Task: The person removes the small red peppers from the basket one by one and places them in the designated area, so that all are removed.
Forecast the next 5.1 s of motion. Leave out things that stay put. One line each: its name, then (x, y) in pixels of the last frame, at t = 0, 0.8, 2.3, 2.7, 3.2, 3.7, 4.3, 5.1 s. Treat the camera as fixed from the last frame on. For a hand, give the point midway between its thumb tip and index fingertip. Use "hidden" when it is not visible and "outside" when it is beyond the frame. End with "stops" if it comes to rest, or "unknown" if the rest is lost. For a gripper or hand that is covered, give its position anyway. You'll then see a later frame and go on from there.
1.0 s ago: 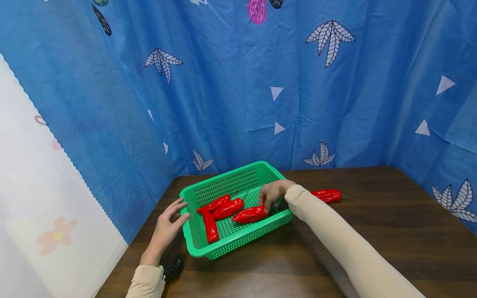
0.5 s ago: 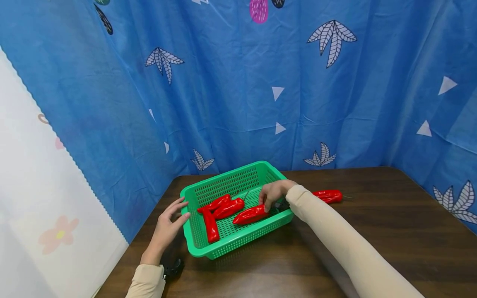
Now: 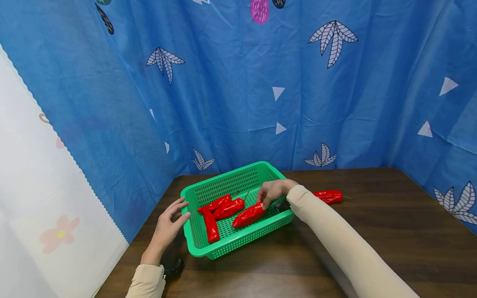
red pepper: (250, 215) (249, 215) (245, 205) (246, 200) (251, 197) (257, 193) (263, 193) (275, 197)
right hand: (261, 210) (258, 207) (254, 198) (256, 194) (261, 190) (270, 188) (276, 187) (290, 190)

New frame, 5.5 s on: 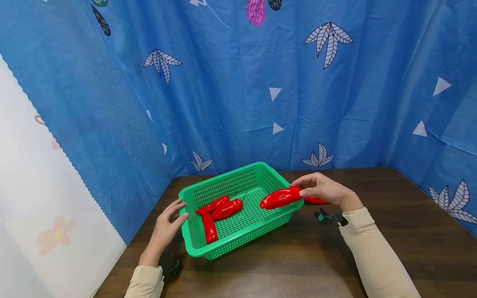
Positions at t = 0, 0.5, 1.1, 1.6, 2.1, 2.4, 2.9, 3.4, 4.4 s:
red pepper: (281, 198) (292, 195) (304, 192) (312, 192) (321, 190) (327, 190) (327, 196) (327, 201) (327, 204)
right hand: (296, 192) (307, 190) (318, 187) (326, 186) (335, 187) (342, 189) (342, 193) (343, 198) (343, 200)

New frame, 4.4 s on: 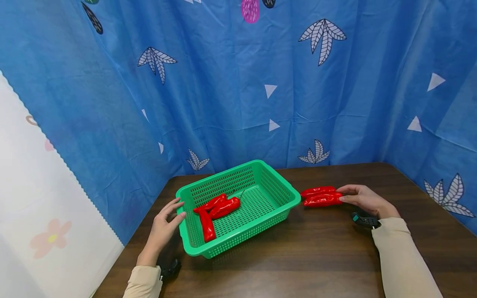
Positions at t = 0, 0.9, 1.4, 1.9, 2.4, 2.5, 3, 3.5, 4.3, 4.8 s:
right hand: (339, 196) (339, 197) (340, 196) (346, 196) (352, 193) (352, 192) (350, 181) (333, 173) (298, 173) (276, 175)

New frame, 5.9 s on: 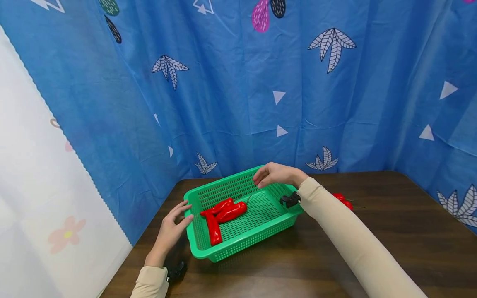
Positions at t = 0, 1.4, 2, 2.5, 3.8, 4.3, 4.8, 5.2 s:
right hand: (255, 185) (245, 196) (242, 200) (243, 201) (244, 208) (242, 211) stops

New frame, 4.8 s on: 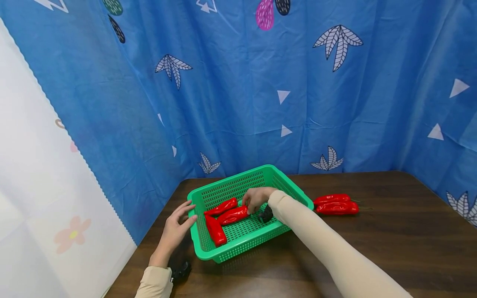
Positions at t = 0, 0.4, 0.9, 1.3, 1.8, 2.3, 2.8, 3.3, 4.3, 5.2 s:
red pepper: (233, 215) (233, 216) (233, 215) (232, 214) (230, 213) (230, 210) (229, 209) (229, 203) (233, 194) (244, 193)
right hand: (243, 212) (244, 213) (243, 211) (242, 209) (240, 208) (239, 206) (238, 206) (240, 199) (245, 190) (259, 189)

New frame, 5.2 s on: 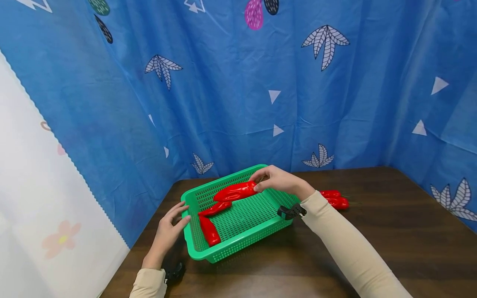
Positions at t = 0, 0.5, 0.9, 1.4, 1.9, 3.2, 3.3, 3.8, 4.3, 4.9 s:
red pepper: (236, 192) (246, 192) (256, 194) (268, 193) (281, 194) (311, 195) (313, 195) (325, 193) (332, 203) (332, 210)
right hand: (251, 188) (262, 188) (273, 190) (286, 191) (299, 193) (330, 195) (332, 195) (345, 195) (352, 204) (350, 211)

